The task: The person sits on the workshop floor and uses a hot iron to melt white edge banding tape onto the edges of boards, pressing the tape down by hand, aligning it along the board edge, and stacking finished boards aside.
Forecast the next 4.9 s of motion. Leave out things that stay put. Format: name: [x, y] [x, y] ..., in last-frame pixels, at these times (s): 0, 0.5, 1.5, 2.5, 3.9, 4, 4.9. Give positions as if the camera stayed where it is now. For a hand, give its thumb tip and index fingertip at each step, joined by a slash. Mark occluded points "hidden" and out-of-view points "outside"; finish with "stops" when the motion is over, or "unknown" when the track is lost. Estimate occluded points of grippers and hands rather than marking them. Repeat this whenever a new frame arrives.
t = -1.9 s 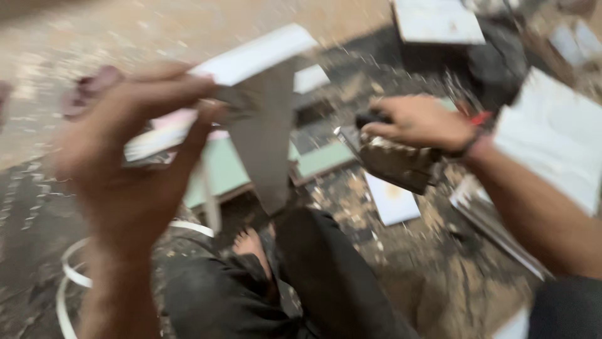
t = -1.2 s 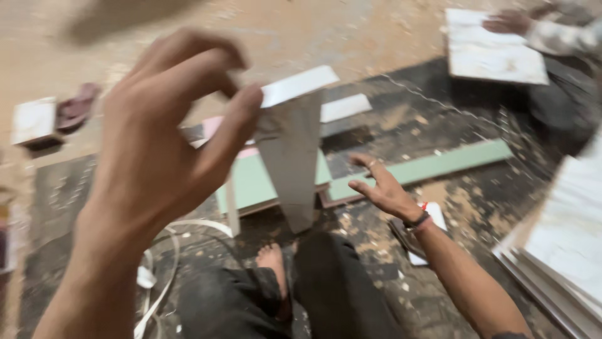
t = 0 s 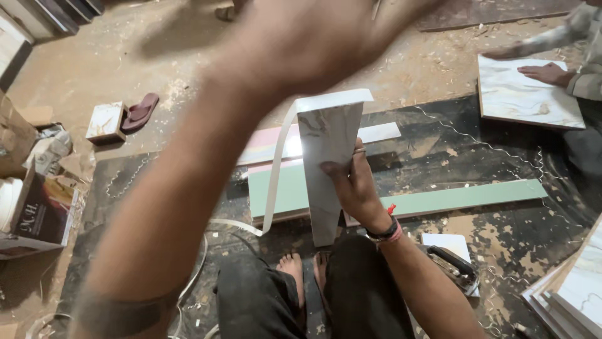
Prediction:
long marble-patterned board: [329, 165] [328, 170] [333, 179] [326, 183] [339, 156] [336, 161] [307, 264]
white edge banding tape: [275, 179] [278, 185] [283, 195] [273, 198] [313, 193] [306, 197] [304, 276]
left hand: [415, 106]/[407, 32] [386, 68]/outside [417, 101]/[421, 15] [412, 126]/[393, 89] [323, 227]/[325, 205] [315, 233]/[318, 213] [271, 273]/[273, 261]
right hand: [326, 164]/[332, 141] [366, 131]/[393, 84] [390, 100]/[382, 92] [356, 168]/[342, 161] [348, 119]/[350, 106] [360, 130]/[360, 115] [399, 250]/[394, 237]

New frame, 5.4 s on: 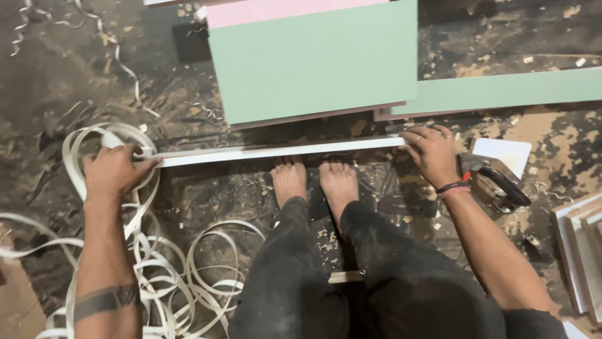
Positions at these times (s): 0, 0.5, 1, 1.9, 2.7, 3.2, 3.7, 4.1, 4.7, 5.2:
dark metal clothes iron: [495, 188] [495, 188] [495, 188] [462, 142] [419, 142] [420, 140] [378, 134] [329, 135] [289, 139] [393, 131]
white edge banding tape: [277, 153] [280, 160] [278, 161] [278, 157] [273, 158] [270, 159] [253, 158] [248, 154] [242, 152] [267, 150]
left hand: [162, 160]/[145, 151] [363, 156]/[364, 141] [358, 152]/[354, 143] [364, 149]/[361, 139] [364, 149]/[361, 139] [365, 149]/[363, 138] [314, 154]/[308, 143] [303, 151]/[296, 143] [265, 155]/[259, 146] [262, 156]/[258, 147]
right hand: [402, 145]/[401, 134] [396, 147]/[397, 136] [414, 152]/[421, 129] [486, 120]/[489, 121] [426, 130]/[436, 119] [416, 146]/[430, 136] [377, 144]/[392, 128] [327, 147]/[342, 130] [282, 150]/[294, 131] [401, 144]/[407, 126]

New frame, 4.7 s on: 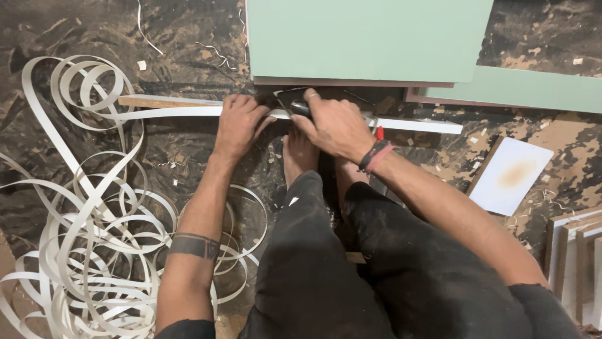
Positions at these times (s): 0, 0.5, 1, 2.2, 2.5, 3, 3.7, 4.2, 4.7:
dark metal clothes iron: [314, 105] [423, 115] [384, 112] [374, 116] [444, 119] [481, 126] [387, 119] [523, 137] [354, 114]
long marble-patterned board: [290, 114] [279, 114] [280, 113] [329, 118] [316, 118] [320, 118] [326, 119] [324, 117] [338, 117]
white edge banding tape: [249, 112] [277, 114] [278, 114] [319, 119] stops
left hand: [274, 120]/[268, 109] [271, 121]/[267, 110] [272, 120]/[268, 109] [316, 123]/[312, 114] [314, 123]/[310, 114] [313, 123]/[309, 115] [310, 124]/[307, 115] [313, 124]/[310, 113] [315, 123]/[312, 114]
right hand: [298, 118]/[313, 98] [422, 131]/[431, 112] [373, 130]/[389, 115] [362, 127]/[375, 109] [445, 133]/[454, 109] [478, 128]/[487, 111] [382, 130]/[390, 119] [530, 119]/[538, 113] [354, 115]/[370, 102]

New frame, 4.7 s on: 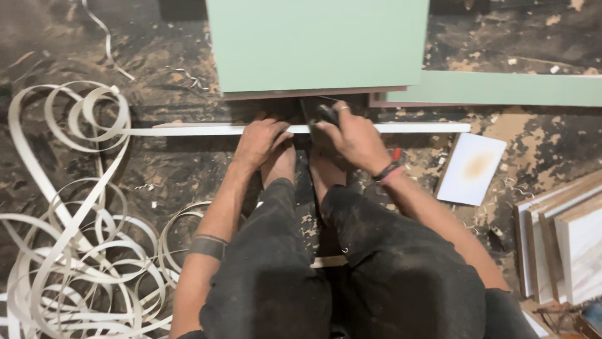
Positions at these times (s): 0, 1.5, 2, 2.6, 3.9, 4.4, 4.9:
dark metal clothes iron: [324, 122] [356, 126] [322, 125] [467, 127] [307, 126] [383, 128] [303, 125]
long marble-patterned board: [310, 128] [369, 129] [374, 130] [378, 129] [372, 129] [367, 129] [341, 131]
white edge banding tape: [293, 129] [309, 132] [295, 134] [306, 132] [289, 130] [292, 131] [259, 135]
left hand: [290, 135]/[286, 126] [294, 140]/[291, 131] [286, 141]/[283, 132] [287, 138]/[285, 130] [281, 139]/[279, 127] [269, 138]/[268, 131] [237, 142]/[235, 133]
right hand: [324, 124]/[339, 111] [362, 124]/[368, 110] [320, 131]/[329, 116] [469, 116]/[476, 109] [308, 124]/[320, 107] [376, 115]/[390, 104] [288, 130]/[298, 114]

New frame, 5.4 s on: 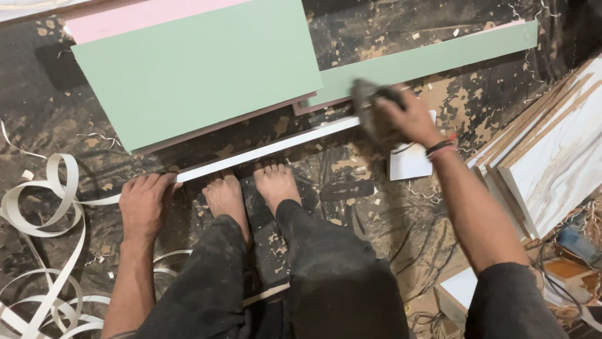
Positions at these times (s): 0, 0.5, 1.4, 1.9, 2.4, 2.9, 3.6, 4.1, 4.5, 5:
dark metal clothes iron: [378, 111] [419, 142] [412, 146] stops
long marble-patterned board: [265, 151] [259, 150] [269, 159] [269, 153] [266, 159] [255, 166] [253, 163] [258, 162] [253, 164] [252, 165]
white edge banding tape: [245, 156] [250, 154] [243, 168] [264, 157] [244, 168] [255, 168] [232, 173] [248, 167] [253, 166] [253, 167]
left hand: [179, 184]/[173, 176] [158, 194]/[152, 184] [154, 209]/[158, 195] [252, 148]/[250, 147] [204, 155]/[193, 145] [192, 163]/[188, 157] [196, 157]/[188, 155] [204, 157]/[198, 157] [196, 160]/[190, 156] [203, 161]/[198, 159]
right hand: [379, 103]/[382, 89] [437, 118]/[436, 119] [267, 146]/[278, 138] [255, 137]/[264, 137] [243, 147]/[252, 144] [325, 109]/[336, 110] [232, 155]/[247, 156] [260, 145]/[261, 137] [295, 130]/[297, 124] [300, 129]/[309, 120]

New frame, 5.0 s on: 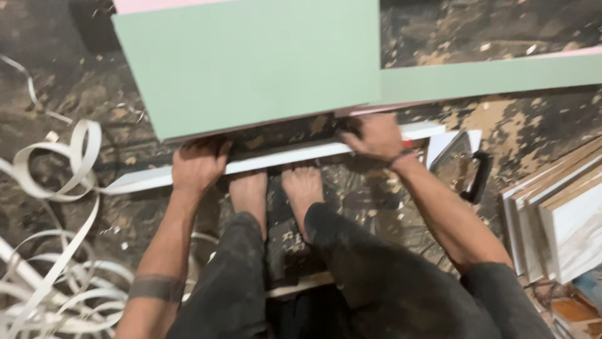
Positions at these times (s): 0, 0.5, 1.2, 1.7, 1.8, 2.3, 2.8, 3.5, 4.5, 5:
dark metal clothes iron: [461, 169] [461, 169] [461, 169] [461, 169] [461, 169] [461, 169] [461, 169] [420, 187] [254, 168] [235, 174]
long marble-patterned board: [277, 157] [293, 152] [300, 150] [294, 152] [293, 150] [311, 145] [366, 132] [358, 133] [358, 132] [361, 129]
white edge banding tape: [277, 159] [261, 162] [259, 160] [282, 156] [284, 153] [270, 153] [277, 149] [261, 148] [241, 148] [239, 144]
left hand: [228, 144]/[222, 140] [256, 136]/[247, 125] [226, 138]/[220, 138] [215, 140]/[212, 142] [216, 138]/[213, 139] [196, 177]/[200, 156] [246, 164]/[244, 150] [237, 160]/[234, 149] [240, 153]/[236, 141] [236, 146]/[231, 142]
right hand: [335, 129]/[345, 119] [251, 146]/[261, 132] [256, 143]/[271, 144] [340, 119]/[342, 112] [351, 114]/[354, 108] [297, 147]/[285, 132] [446, 146]/[477, 130] [431, 168]/[438, 152] [278, 167]/[274, 142] [267, 168]/[259, 143]

